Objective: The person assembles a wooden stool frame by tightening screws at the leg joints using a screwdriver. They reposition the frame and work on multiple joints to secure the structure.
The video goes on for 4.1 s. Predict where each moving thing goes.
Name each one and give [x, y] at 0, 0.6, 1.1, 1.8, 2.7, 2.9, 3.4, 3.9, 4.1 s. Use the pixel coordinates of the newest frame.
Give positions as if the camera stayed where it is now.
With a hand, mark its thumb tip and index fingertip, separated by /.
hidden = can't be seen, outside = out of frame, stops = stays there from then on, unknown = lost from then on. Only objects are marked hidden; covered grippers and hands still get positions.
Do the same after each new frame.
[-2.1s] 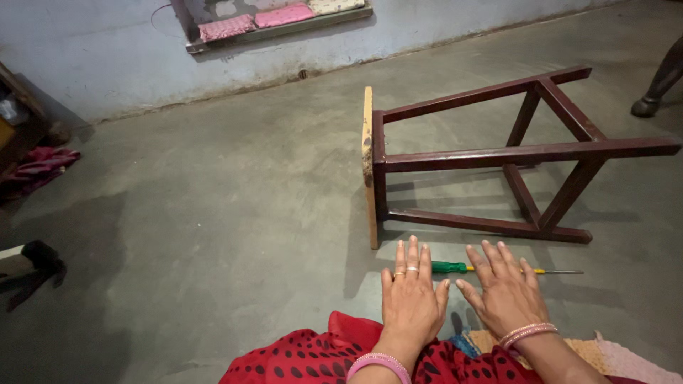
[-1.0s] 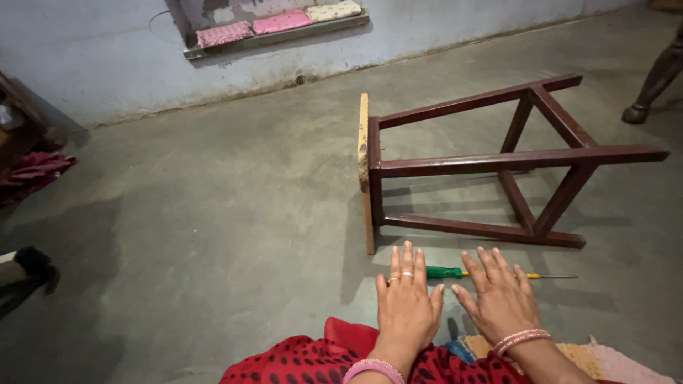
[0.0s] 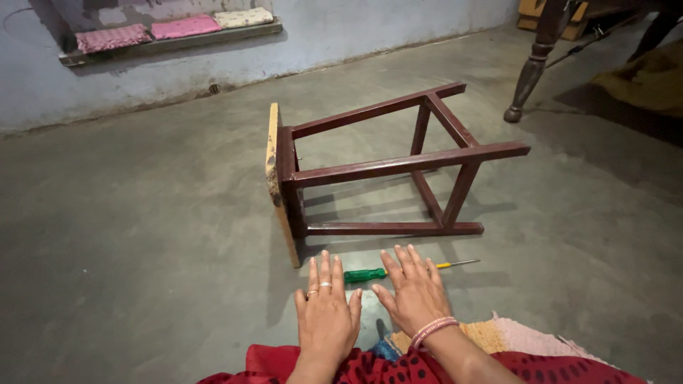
maroon stool with wooden seat: [378, 169] [378, 169] [378, 169] [378, 169] [365, 174] [368, 173] [349, 177] [348, 186] [342, 184]
left hand: [359, 292]/[335, 256] [358, 289]/[333, 254] [354, 288]/[334, 253] [324, 235]/[309, 196] [291, 215]/[273, 178] [291, 214]/[275, 176] [271, 217]/[246, 189] [252, 239]/[234, 226] [251, 253]/[236, 241]
right hand: [375, 287]/[384, 249] [374, 285]/[382, 247] [376, 285]/[383, 248] [406, 214]/[409, 206] [408, 161]/[395, 162] [419, 154]/[404, 163] [401, 136]/[388, 155] [374, 138]/[368, 156] [348, 140]/[349, 153]

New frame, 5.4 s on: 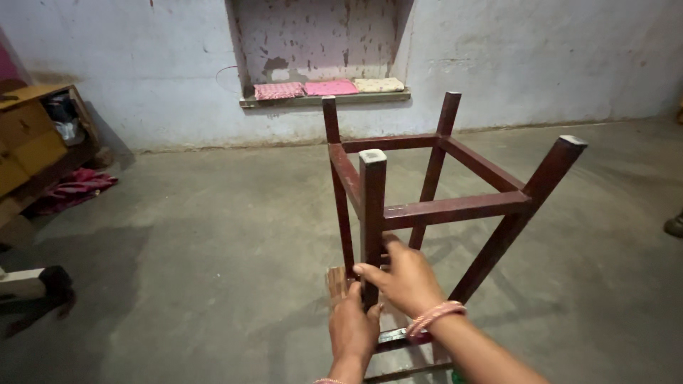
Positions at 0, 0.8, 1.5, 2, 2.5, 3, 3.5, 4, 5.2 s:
green and yellow screwdriver: [459, 377] [459, 377] [459, 377] [524, 379] [507, 379] [470, 300] [441, 293] [438, 294] [442, 289]
left hand: [378, 307]/[361, 285] [374, 298]/[361, 281] [371, 297]/[359, 275] [370, 299]/[361, 281] [370, 304]/[359, 286] [364, 307]/[358, 288] [362, 309]/[357, 288] [362, 308]/[357, 291] [365, 297]/[354, 294]
right hand: [356, 266]/[375, 241] [469, 259]/[475, 255] [477, 368]/[477, 354] outside/[471, 377] [471, 377]/[465, 372] [475, 298]/[480, 266] [446, 285]/[454, 259] [441, 282]/[456, 260] [446, 278]/[454, 260]

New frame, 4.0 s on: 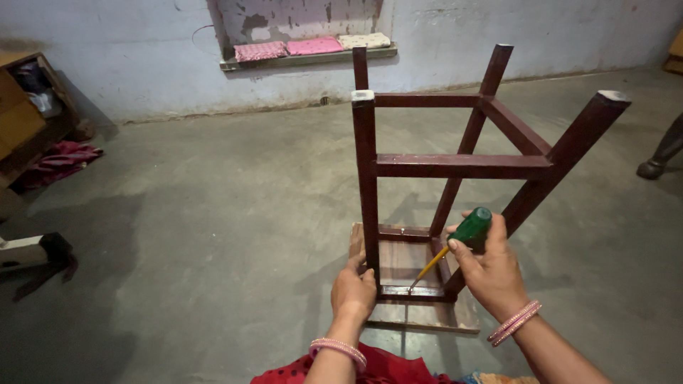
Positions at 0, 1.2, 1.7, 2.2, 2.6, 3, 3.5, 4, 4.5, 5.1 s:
green and yellow screwdriver: [445, 252] [450, 245] [441, 244] [471, 249] [450, 246] [455, 244] [459, 251] [458, 249] [465, 260] [460, 250]
left hand: [370, 270]/[364, 254] [373, 260]/[361, 257] [407, 259]/[406, 251] [400, 260]/[402, 253] [432, 262]/[435, 244] [450, 257]/[450, 248] [452, 264]/[450, 256] [448, 266]/[449, 258] [457, 270]/[458, 263] [388, 220]/[370, 222]
right hand: [454, 240]/[470, 216] [458, 236]/[466, 217] [445, 238]/[453, 225] [483, 241]/[489, 226] [454, 239]/[461, 227] [461, 214]/[470, 196] [497, 186]/[483, 193] [498, 188]/[482, 186] [474, 251]/[490, 241] [473, 249]/[489, 237]

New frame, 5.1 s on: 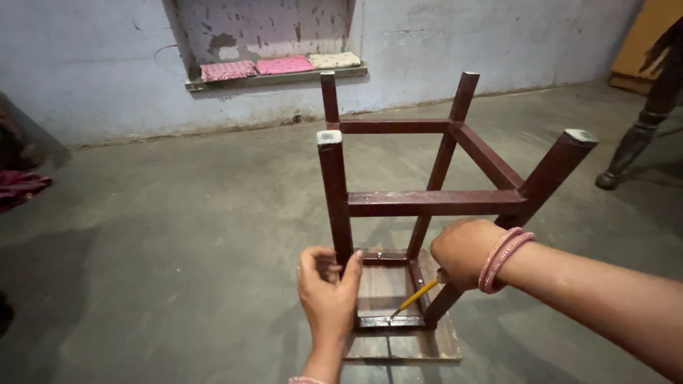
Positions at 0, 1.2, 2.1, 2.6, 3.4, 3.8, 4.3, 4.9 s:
green and yellow screwdriver: [432, 284] [463, 303] [505, 330] [511, 344] [511, 353] [502, 331] [487, 335] [471, 317]
left hand: [357, 256]/[339, 259] [365, 234]/[358, 250] [360, 298]/[368, 309] [375, 301]/[373, 309] [378, 301]/[377, 309] [359, 291]/[360, 300] [346, 277]/[339, 268] [343, 276]/[336, 265]
right hand: [445, 281]/[461, 268] [495, 313]/[497, 294] [547, 335]/[542, 335] [553, 349]/[545, 351] [555, 363]/[548, 368] [542, 349]/[545, 338] [523, 351]/[526, 346] [500, 324]/[502, 314]

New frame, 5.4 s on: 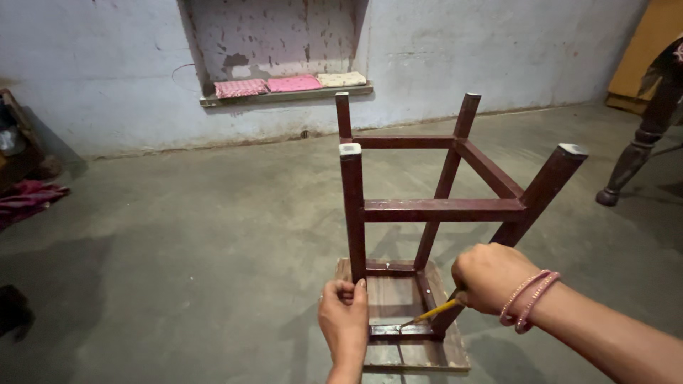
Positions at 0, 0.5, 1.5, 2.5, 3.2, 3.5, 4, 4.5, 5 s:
green and yellow screwdriver: [447, 305] [437, 299] [437, 291] [437, 286] [461, 316] [457, 313] [450, 312] [448, 313] [438, 305]
left hand: [361, 282]/[352, 290] [409, 301]/[411, 288] [432, 305]/[430, 292] [376, 246]/[372, 261] [375, 249]/[372, 250] [374, 252]/[372, 246] [378, 246]/[371, 255] stops
right hand: [462, 302]/[470, 291] [452, 288]/[455, 279] [455, 236]/[436, 242] [451, 240]/[440, 246] [513, 285]/[499, 278] [507, 284]/[492, 276] [496, 283]/[480, 275] [490, 282]/[475, 276] [472, 267]/[455, 264]

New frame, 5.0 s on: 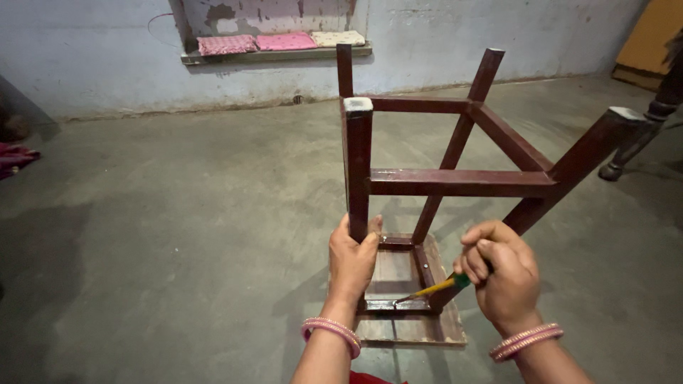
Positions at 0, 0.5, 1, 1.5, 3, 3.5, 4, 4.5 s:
maroon stool with wooden seat: [419, 203] [421, 204] [417, 203] [423, 202] [448, 211] [453, 203] [440, 204] [442, 198]
green and yellow screwdriver: [446, 284] [441, 276] [437, 266] [448, 269] [530, 313] [559, 292] [572, 309] [548, 309]
left hand: [379, 222]/[375, 226] [382, 220]/[374, 231] [376, 213]/[370, 233] [378, 217]/[371, 232] [359, 217]/[331, 178] [467, 276]/[438, 244] [415, 246]/[391, 214] [386, 227]/[368, 206]
right hand: [487, 243]/[468, 240] [475, 228]/[460, 225] [470, 209]/[458, 213] [482, 220]/[466, 221] [492, 265]/[470, 246] [529, 199]/[542, 183] [525, 200]/[541, 195] [605, 215]/[564, 215]

